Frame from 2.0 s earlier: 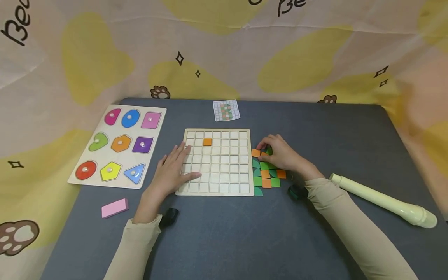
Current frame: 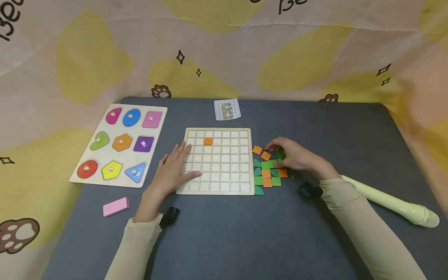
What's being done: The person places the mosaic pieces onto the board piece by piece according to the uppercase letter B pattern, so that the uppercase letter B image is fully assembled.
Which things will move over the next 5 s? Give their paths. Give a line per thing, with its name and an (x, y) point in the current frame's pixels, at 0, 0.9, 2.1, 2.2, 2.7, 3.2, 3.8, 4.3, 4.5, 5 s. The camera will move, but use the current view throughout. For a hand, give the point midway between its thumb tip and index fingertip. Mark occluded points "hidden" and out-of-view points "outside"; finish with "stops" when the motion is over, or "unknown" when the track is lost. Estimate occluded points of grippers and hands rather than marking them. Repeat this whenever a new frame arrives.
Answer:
light green square tile: (281, 154) (259, 145) (217, 141) stops
dark green quarter-circle tile: (256, 163) (256, 163) (256, 163) (256, 163) (256, 163) (256, 163) (254, 156) (234, 146) (232, 142) (226, 141)
right hand: (267, 159) (255, 147) (219, 141) (223, 143) (251, 151) (255, 164) (251, 158) (232, 146) (230, 142) (224, 140)

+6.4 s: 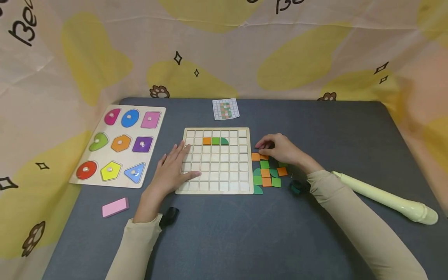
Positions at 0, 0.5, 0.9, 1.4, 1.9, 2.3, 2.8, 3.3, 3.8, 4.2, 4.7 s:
light green square tile: (265, 165) (265, 168) (264, 168) (264, 163) (241, 148) (218, 148) (208, 147) stops
right hand: (255, 150) (266, 163) (260, 167) (262, 164) (237, 149) (215, 148) (205, 145) (205, 148) (232, 147) (254, 153) (266, 154)

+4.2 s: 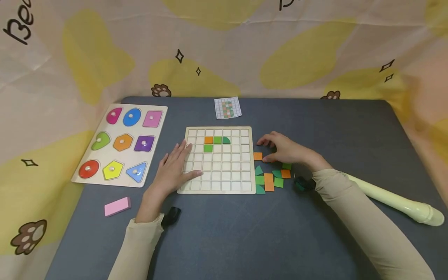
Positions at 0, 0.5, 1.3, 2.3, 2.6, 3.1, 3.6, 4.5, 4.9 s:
orange square tile: (272, 155) (273, 153) (246, 142) (226, 148) stops
right hand: (257, 152) (268, 154) (243, 142) (224, 146) (223, 147) (232, 149) (250, 152) (255, 159) (255, 158)

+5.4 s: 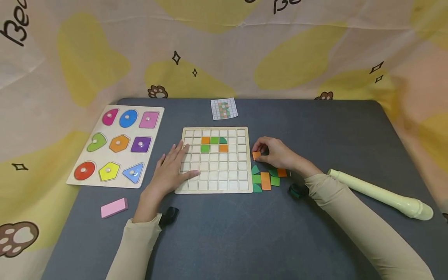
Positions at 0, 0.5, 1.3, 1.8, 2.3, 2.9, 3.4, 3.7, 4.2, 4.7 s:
orange square tile: (256, 156) (239, 148) (207, 155) stops
light green square tile: (256, 179) (256, 179) (256, 179) (256, 179) (256, 179) (256, 179) (257, 179) (256, 175) (243, 168) (221, 164)
right hand: (252, 156) (235, 147) (206, 153) (204, 156) (228, 160) (256, 168) (256, 181) (256, 176) (241, 168) (220, 164)

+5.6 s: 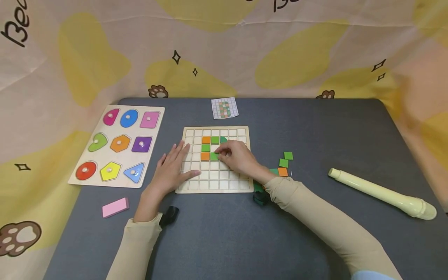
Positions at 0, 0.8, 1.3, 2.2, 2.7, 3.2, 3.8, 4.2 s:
dark green quarter-circle tile: (256, 168) (256, 168) (256, 169) (243, 156) (226, 156) stops
right hand: (215, 155) (248, 158) (254, 170) (240, 153) (224, 154) (221, 154) (222, 152) (225, 151)

